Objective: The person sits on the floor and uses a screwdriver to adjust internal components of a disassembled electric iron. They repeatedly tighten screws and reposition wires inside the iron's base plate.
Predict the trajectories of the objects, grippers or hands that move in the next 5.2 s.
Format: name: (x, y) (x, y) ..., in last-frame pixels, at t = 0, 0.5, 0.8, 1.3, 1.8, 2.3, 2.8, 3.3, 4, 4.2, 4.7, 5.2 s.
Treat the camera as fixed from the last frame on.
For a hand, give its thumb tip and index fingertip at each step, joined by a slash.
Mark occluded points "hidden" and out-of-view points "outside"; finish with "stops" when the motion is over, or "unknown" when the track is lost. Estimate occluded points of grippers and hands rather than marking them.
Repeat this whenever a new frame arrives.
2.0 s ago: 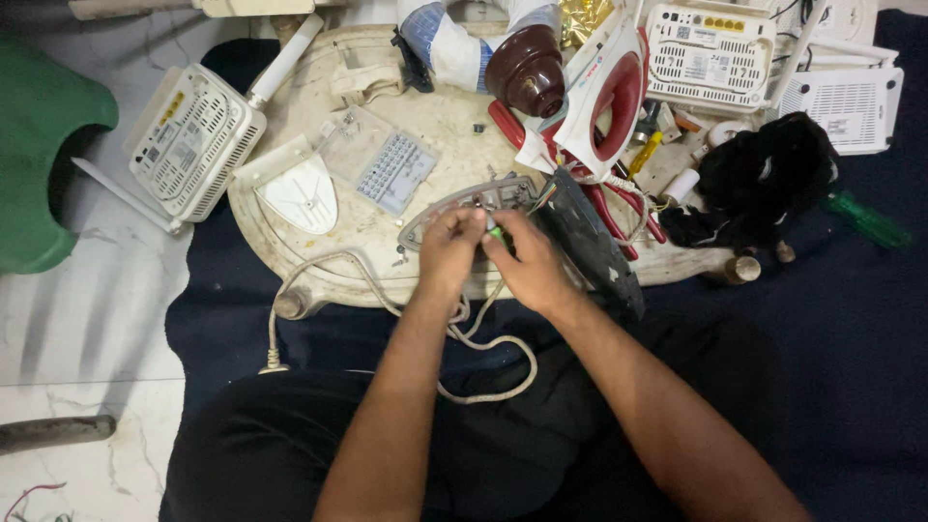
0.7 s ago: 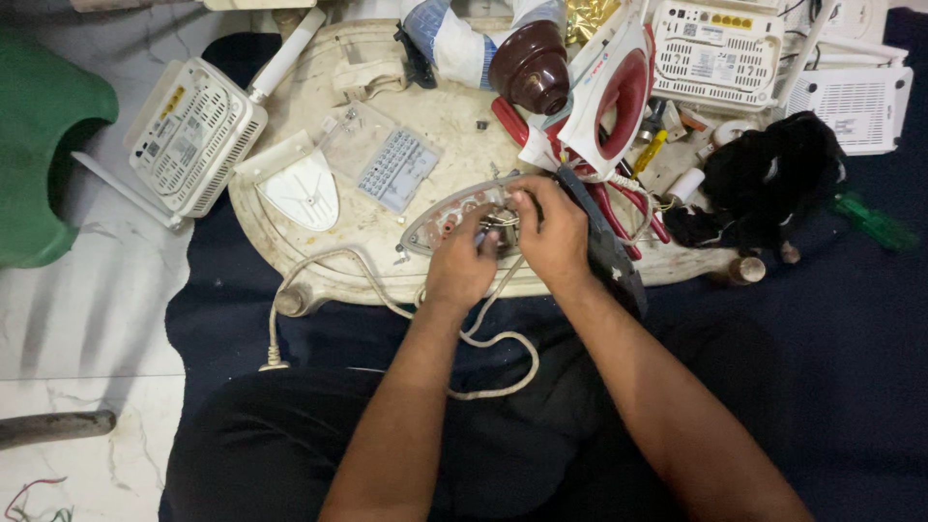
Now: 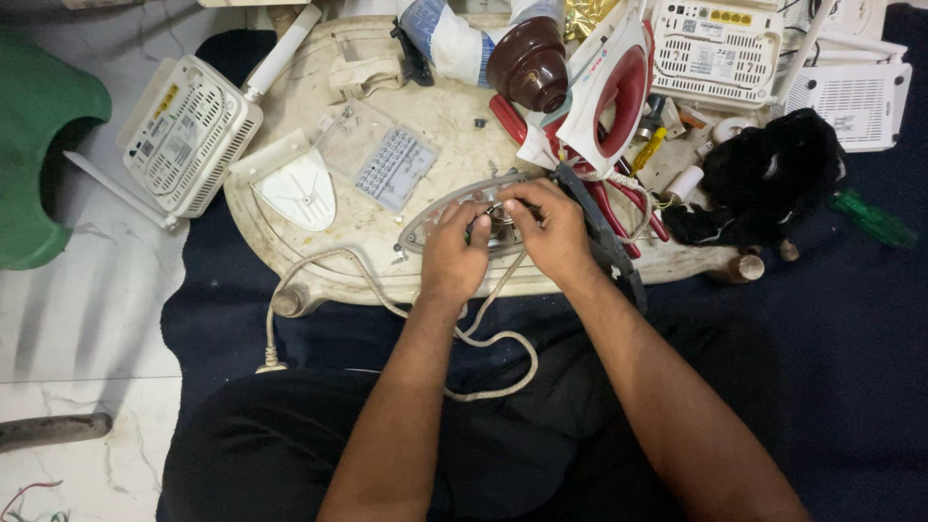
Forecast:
green-handled screwdriver: hidden hidden hidden hidden hidden hidden (499, 226) (526, 228) (572, 232) (583, 211) (586, 208) (602, 196)
black plastic iron cover: (600, 239) (600, 239) (600, 239) (600, 239) (600, 239) (600, 239) (600, 239) (585, 207) (586, 197) (583, 186) (593, 189) (602, 198)
left hand: (486, 221)/(486, 208) (485, 220)/(489, 210) (485, 218)/(489, 209) (485, 212)/(487, 206) (485, 212)/(487, 205) (475, 205)/(475, 197) (471, 201)/(472, 201) (488, 247)/(478, 191) (499, 251)/(490, 194) (498, 252)/(490, 190) (495, 254)/(488, 190) (517, 255)/(491, 179)
right hand: (508, 203)/(503, 194) (504, 206)/(503, 188) (504, 204)/(501, 187) (498, 214)/(495, 189) (502, 205)/(496, 194) (494, 230)/(490, 194) (491, 242)/(487, 232) (560, 224)/(564, 231) (549, 232)/(565, 221) (568, 209)/(583, 208) (573, 202)/(587, 196) (600, 185)/(603, 186)

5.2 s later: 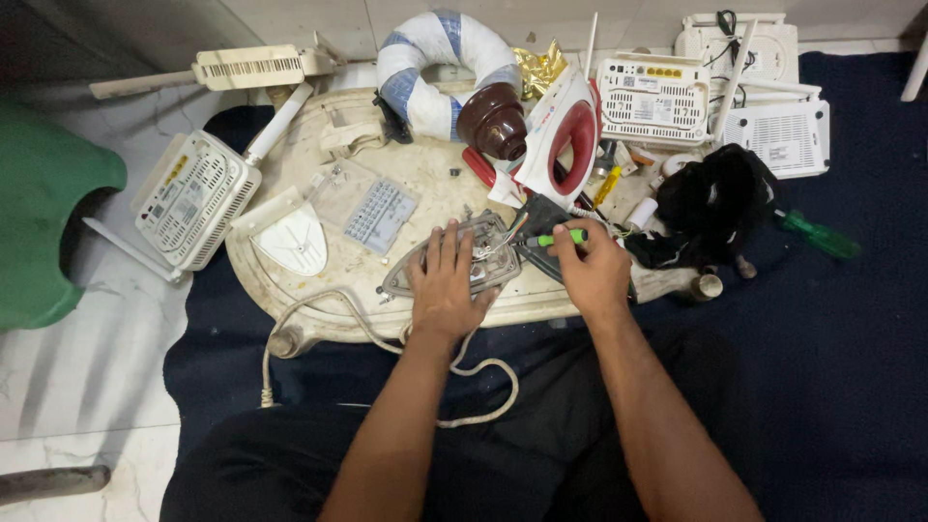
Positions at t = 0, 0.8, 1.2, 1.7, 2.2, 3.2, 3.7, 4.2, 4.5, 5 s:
green-handled screwdriver: (561, 238) (566, 230) (571, 226) (594, 223) (591, 229) (531, 275) (510, 279) (496, 271) (499, 264) (495, 261)
metal iron base plate: (452, 258) (456, 256) (462, 259) (493, 256) (503, 245) (488, 292) (474, 296) (466, 294) stops
black plastic iron cover: (558, 239) (569, 240) (577, 240) (639, 234) (526, 98) (572, 168) (574, 161) (555, 145) (557, 136) (555, 134)
left hand: (494, 295)/(465, 229) (519, 286)/(479, 223) (524, 283)/(485, 225) (555, 285)/(509, 218) (547, 258)/(478, 215) (515, 310)/(469, 239) (508, 307)/(459, 240) (501, 303)/(453, 237) stops
right hand: (558, 229)/(562, 230) (568, 214)/(572, 221) (576, 208)/(576, 213) (616, 201)/(612, 205) (615, 211)/(604, 214) (532, 269)/(542, 257) (504, 269)/(519, 261) (489, 259)/(504, 252) (492, 249)/(511, 242) (488, 245)/(509, 240)

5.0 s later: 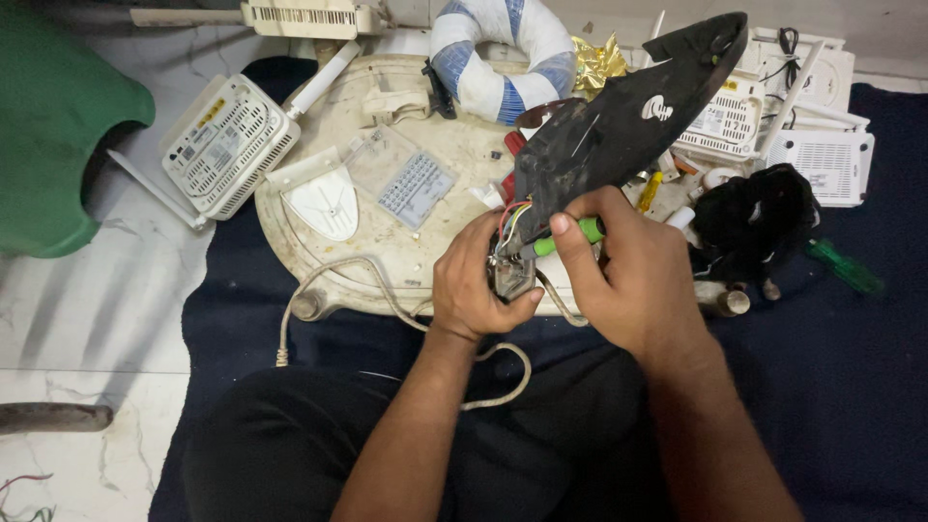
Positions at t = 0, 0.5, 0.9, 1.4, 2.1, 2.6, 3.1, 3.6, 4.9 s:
green-handled screwdriver: (560, 239) (534, 239) (525, 234) (507, 252) hidden hidden (574, 251) (543, 259) hidden
metal iron base plate: (512, 271) (507, 269) (506, 273) (492, 267) (505, 275) (513, 276) (516, 274) (510, 270) (520, 280)
black plastic iron cover: (625, 123) (616, 114) (612, 107) (566, 95) (607, 84) (623, 119) (629, 125) (591, 117) (488, 158)
left hand: (545, 284)/(500, 212) (542, 281)/(497, 211) (539, 282)/(496, 212) (519, 273)/(473, 208) (526, 269)/(502, 220) (535, 275)/(517, 222) (534, 275)/(519, 220) (530, 270)/(515, 217) (536, 285)/(524, 235)
right hand: (558, 221)/(574, 220) (530, 237)/(539, 225) (561, 262)/(511, 250) (514, 236)/(537, 231) (521, 252)/(522, 234) (536, 282)/(560, 267) (552, 263)/(589, 262) (545, 275)/(567, 260) (547, 269)/(588, 268)

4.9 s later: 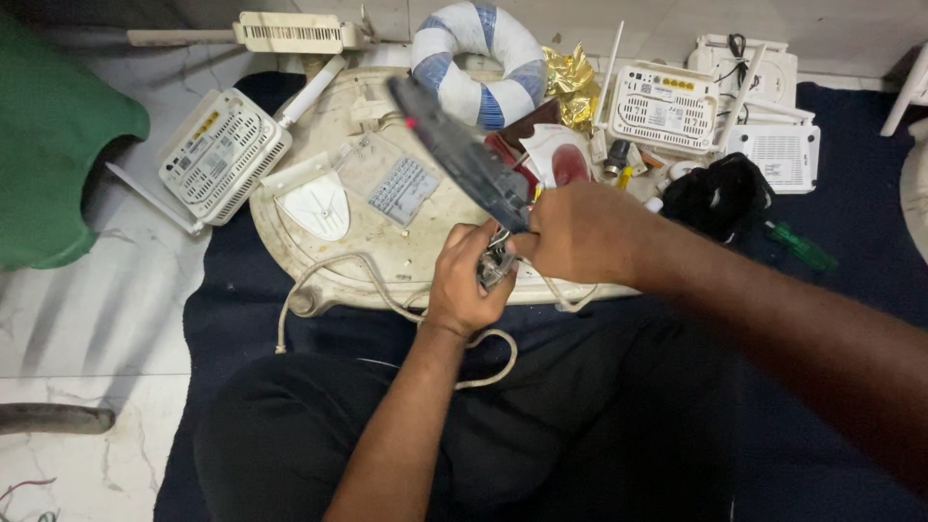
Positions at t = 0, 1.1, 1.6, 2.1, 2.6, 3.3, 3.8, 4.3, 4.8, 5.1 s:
green-handled screwdriver: hidden (555, 257) (560, 265) (565, 272) (571, 280) hidden hidden (573, 273) hidden hidden
metal iron base plate: (494, 262) (507, 270) (512, 273) (511, 270) (511, 272) (525, 281) stops
black plastic iron cover: (461, 152) (461, 191) (464, 196) (459, 200) (460, 204) (481, 239) (480, 235) (476, 235) (472, 235) (468, 234)
left hand: (509, 267)/(496, 221) (514, 276)/(509, 226) (517, 281)/(515, 233) (514, 283)/(513, 228) (519, 284)/(514, 231) (528, 298)/(532, 243) (526, 295)/(531, 239) stops
right hand: (518, 248)/(555, 247) (535, 246)/(556, 282) (544, 278)/(567, 262) (553, 272)/(568, 261) (530, 267)/(550, 299) (539, 274)/(572, 304) (553, 283)/(581, 281) (543, 263)/(572, 299) (542, 283)/(574, 275) (543, 286)/(572, 268)

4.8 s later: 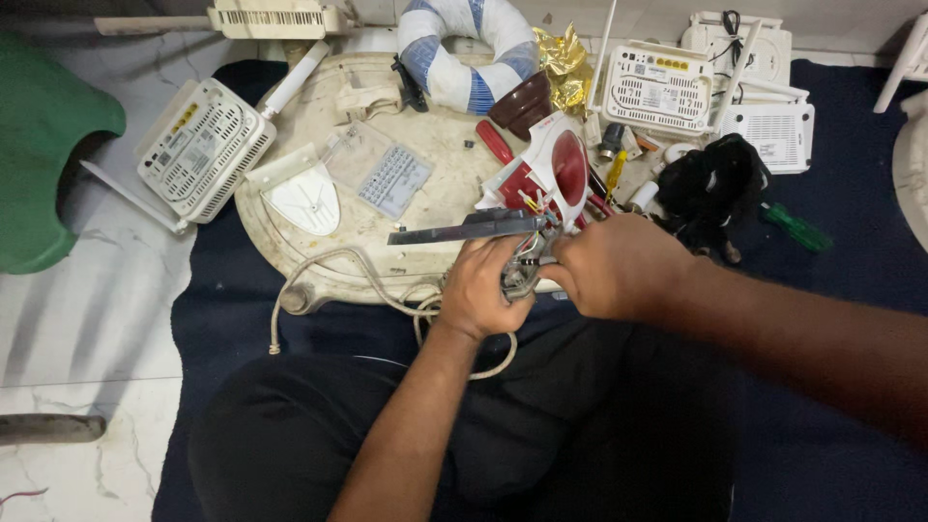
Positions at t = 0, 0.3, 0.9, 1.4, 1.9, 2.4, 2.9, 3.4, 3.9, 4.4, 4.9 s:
green-handled screwdriver: hidden hidden hidden (587, 244) (495, 259) (543, 201) (585, 206) (558, 212) (545, 240) (539, 248) (537, 247)
metal iron base plate: (521, 271) (520, 270) (519, 267) (525, 271) (466, 290) (469, 274) (469, 259) (466, 268) (473, 265) (466, 272) (464, 270)
black plastic iron cover: (470, 229) (465, 228) (463, 227) (469, 232) (460, 253) (493, 183) (535, 168) (490, 182) (480, 188) stops
left hand: (525, 287)/(526, 229) (524, 284)/(526, 228) (524, 279)/(522, 229) (528, 289)/(524, 233) (529, 326)/(542, 278) (512, 296)/(512, 246) (523, 293)/(507, 216) (494, 278)/(487, 247) (476, 278)/(486, 247) (482, 264)/(481, 254) (479, 268)/(480, 256)
right hand: (544, 278)/(576, 269) (545, 281)/(574, 262) (559, 273)/(589, 259) (576, 261)/(591, 236) (476, 308)/(487, 244) (527, 206)/(545, 197) (565, 204)/(593, 172) (534, 210)/(555, 201) (523, 247)/(522, 247) (516, 252)/(515, 254) (509, 251)/(508, 252)

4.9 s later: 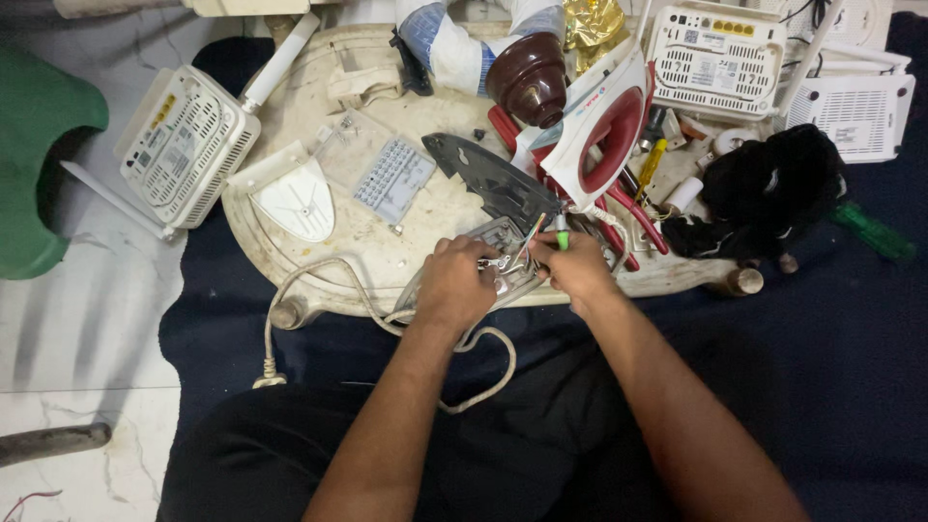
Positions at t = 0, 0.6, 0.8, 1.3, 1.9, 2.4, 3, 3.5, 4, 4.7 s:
green-handled screwdriver: (563, 241) (562, 242) (563, 242) (562, 250) (563, 250) (577, 236) (613, 250) (545, 264) (548, 260) (548, 248)
right hand: (530, 245)/(529, 245) (527, 250)/(527, 254) (530, 250)/(529, 253) (531, 250)/(530, 254) (526, 249)/(529, 255) (553, 239)/(564, 260) (605, 253)/(615, 250) (532, 274)/(517, 239) (527, 266)/(530, 253) (523, 246)/(533, 235)

